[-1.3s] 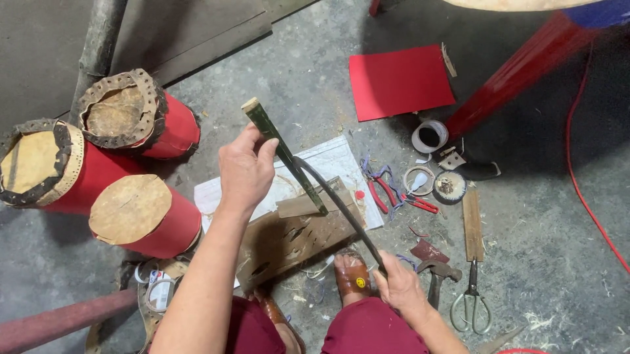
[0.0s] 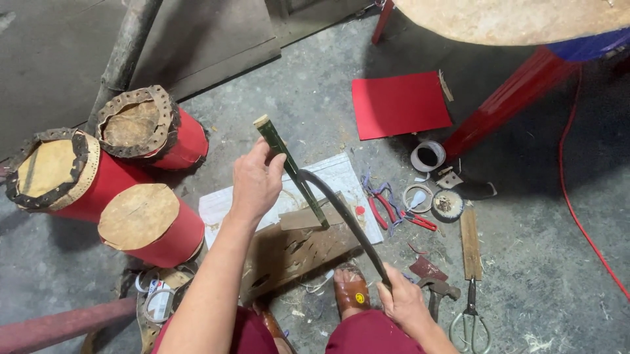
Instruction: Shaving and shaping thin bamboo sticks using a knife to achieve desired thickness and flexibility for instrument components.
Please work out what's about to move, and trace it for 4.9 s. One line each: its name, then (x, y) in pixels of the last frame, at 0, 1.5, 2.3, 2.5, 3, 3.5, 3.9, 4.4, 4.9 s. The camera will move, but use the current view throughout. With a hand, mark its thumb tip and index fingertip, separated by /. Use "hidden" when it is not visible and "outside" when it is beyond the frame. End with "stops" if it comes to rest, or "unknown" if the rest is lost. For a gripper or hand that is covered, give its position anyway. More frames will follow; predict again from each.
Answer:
long hooked knife: (358, 234) (355, 249) (348, 230) (356, 227) (360, 238) (392, 250) (388, 258) (469, 268) (487, 275)
left hand: (282, 153)/(278, 161) (280, 155)/(273, 166) (278, 153)/(272, 162) (278, 152)/(273, 160) (275, 151)/(271, 160) (282, 155)/(284, 144) (281, 155)/(283, 144) (275, 155)/(272, 158) (279, 162)/(281, 161)
right hand: (380, 283)/(382, 263) (373, 278)/(373, 261) (366, 272)/(366, 257) (365, 272)/(366, 256) (364, 281)/(366, 265) (387, 288)/(389, 269) (390, 290)/(395, 271) (382, 298)/(386, 283) (381, 300)/(385, 286)

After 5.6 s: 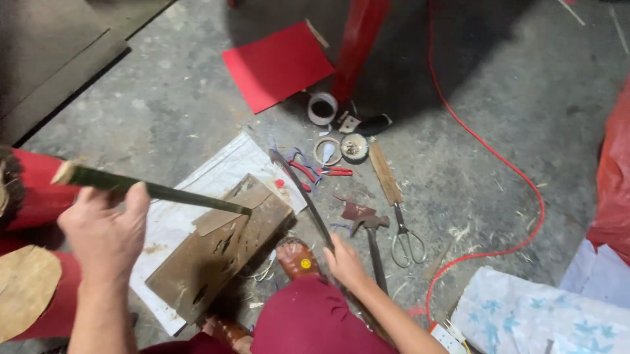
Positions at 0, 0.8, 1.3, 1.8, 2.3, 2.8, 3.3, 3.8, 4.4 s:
long hooked knife: (315, 214) (215, 215) stops
metal scissors: (403, 230) (403, 233) (339, 246) (258, 238) (244, 228) (236, 210) (274, 235) (400, 226) (400, 225)
wider bamboo strip: (162, 193) (172, 190) (188, 193) (190, 203) (188, 205) (220, 203) (193, 209) (149, 204) (117, 190)
thin green bamboo strip: hidden hidden hidden hidden hidden (211, 175) (190, 200) hidden hidden
left hand: (130, 184)/(128, 187) (145, 184)/(143, 184) (169, 187)/(166, 187) (175, 198)/(172, 200) (175, 199)/(174, 208) (221, 202)/(225, 203) (179, 200)/(183, 197) (126, 196)/(139, 192) (107, 180)/(108, 180)
right hand: (326, 249)/(327, 236) (400, 246)/(415, 233) (349, 256)/(334, 234) (276, 241)/(266, 222) (263, 236)/(255, 218) (252, 213)/(241, 200) (282, 239)/(272, 211) (397, 232)/(403, 220) (244, 218)/(231, 204)

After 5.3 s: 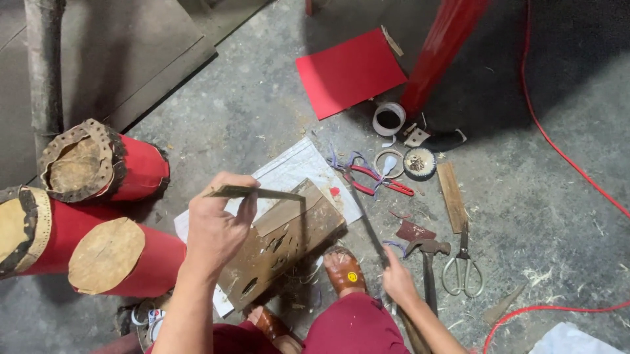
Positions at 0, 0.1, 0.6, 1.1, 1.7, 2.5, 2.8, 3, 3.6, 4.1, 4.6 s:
long hooked knife: (372, 234) (383, 233) (329, 252) (303, 232) (311, 230) (370, 216) (442, 228) (453, 237) (315, 244) (321, 220) (321, 219)
wider bamboo strip: (258, 193) (255, 190) (250, 185) (256, 186) (271, 192) (199, 198) (315, 190) (299, 199) (254, 225) (264, 223) (270, 226)
thin green bamboo strip: hidden (264, 187) (263, 173) (271, 174) (249, 173) (209, 173) (345, 172) (398, 172) stops
left hand: (252, 191)/(258, 186) (251, 185)/(257, 180) (246, 172)/(249, 172) (249, 176)/(258, 171) (275, 179)/(294, 169) (125, 177)/(136, 159) (280, 162)/(276, 150) (250, 178)/(259, 165) (186, 254)/(238, 233) (198, 273)/(237, 258) (200, 280)/(238, 258)
right hand: (382, 267)/(382, 244) (390, 269)/(391, 247) (377, 290)/(367, 266) (346, 260)/(335, 239) (353, 268)/(346, 241) (384, 246)/(383, 226) (443, 270)/(450, 252) (447, 284)/(454, 264) (354, 288)/(345, 262) (348, 289)/(339, 267) (347, 290)/(338, 279)

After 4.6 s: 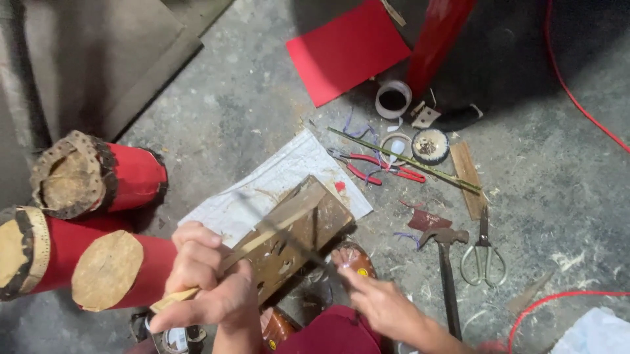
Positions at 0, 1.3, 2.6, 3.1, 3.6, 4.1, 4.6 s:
long hooked knife: (299, 246) (301, 229) (312, 205) (309, 219) (288, 237) (313, 226) (308, 221)
wider bamboo strip: (246, 250) (245, 230) (232, 219) (235, 219) (233, 222) (235, 234) (238, 225)
left hand: (156, 333)/(212, 289) (178, 257)/(213, 277) (135, 297)/(178, 264) (154, 245)/(179, 265) (136, 270)/(174, 266) (149, 294)/(189, 272) (161, 266)/(187, 265)
right hand: (352, 293)/(342, 281) (349, 269)/(333, 252) (340, 247)/(332, 221) (350, 265)/(342, 239) (346, 270)/(334, 249) (352, 260)/(344, 238) (351, 263)/(347, 244)

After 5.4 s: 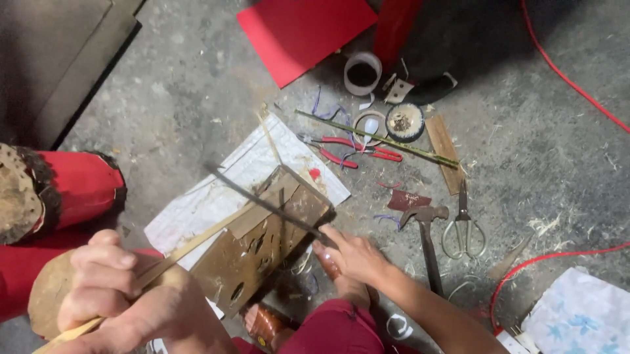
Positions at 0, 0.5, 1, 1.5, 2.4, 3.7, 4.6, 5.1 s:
long hooked knife: (282, 213) (361, 176) (360, 171) (360, 171) (373, 178) (262, 293) stops
wider bamboo strip: (183, 251) (193, 259) (238, 253) (287, 273) (161, 272) (180, 302) (203, 282) (204, 274)
left hand: (66, 330)/(128, 308) outside (68, 329)/(115, 301) (113, 304)/(88, 293) (90, 265)/(86, 255) (114, 337)/(134, 314) (139, 331)/(150, 313) (125, 330)/(144, 309)
right hand: (328, 247)/(324, 227) (377, 219)/(381, 198) (352, 214)/(345, 190) (336, 248)/(326, 239) (391, 222)/(400, 197) (336, 343)/(323, 316) (343, 344)/(330, 310) (345, 334)/(332, 307)

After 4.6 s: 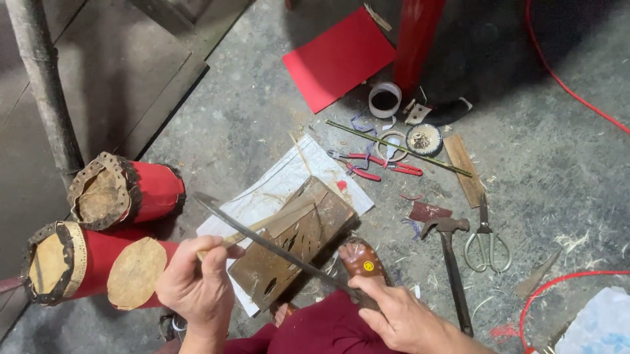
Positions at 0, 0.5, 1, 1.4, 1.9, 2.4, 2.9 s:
long hooked knife: (293, 260) (299, 262) (302, 254) (324, 223) (308, 236) (309, 232) (314, 219)
left hand: (219, 248)/(222, 246) (211, 247)/(219, 242) (199, 248)/(212, 249) (191, 242)/(209, 252) (175, 265)/(219, 263) (178, 270)/(221, 276) (171, 270)/(211, 277)
right hand: (361, 313)/(351, 285) (363, 306)/(353, 284) (361, 287)/(352, 277) (366, 259)/(360, 245) (358, 281)/(347, 263) (357, 275)/(348, 264) (354, 261)/(345, 254)

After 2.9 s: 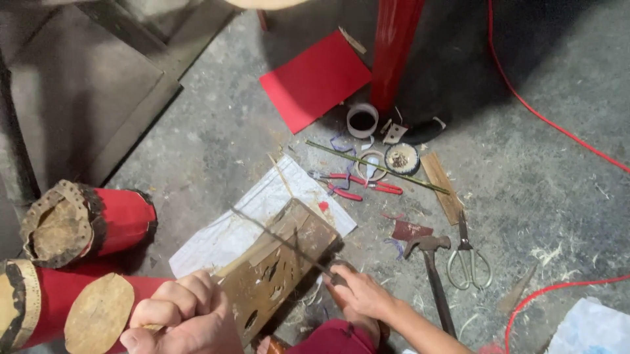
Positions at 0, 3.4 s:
long hooked knife: (293, 249) (221, 243)
wider bamboo strip: (226, 269) (150, 267)
left hand: (123, 334)/(176, 331) (70, 321)/(137, 311)
right hand: (338, 286)/(328, 278) (434, 219)/(441, 195)

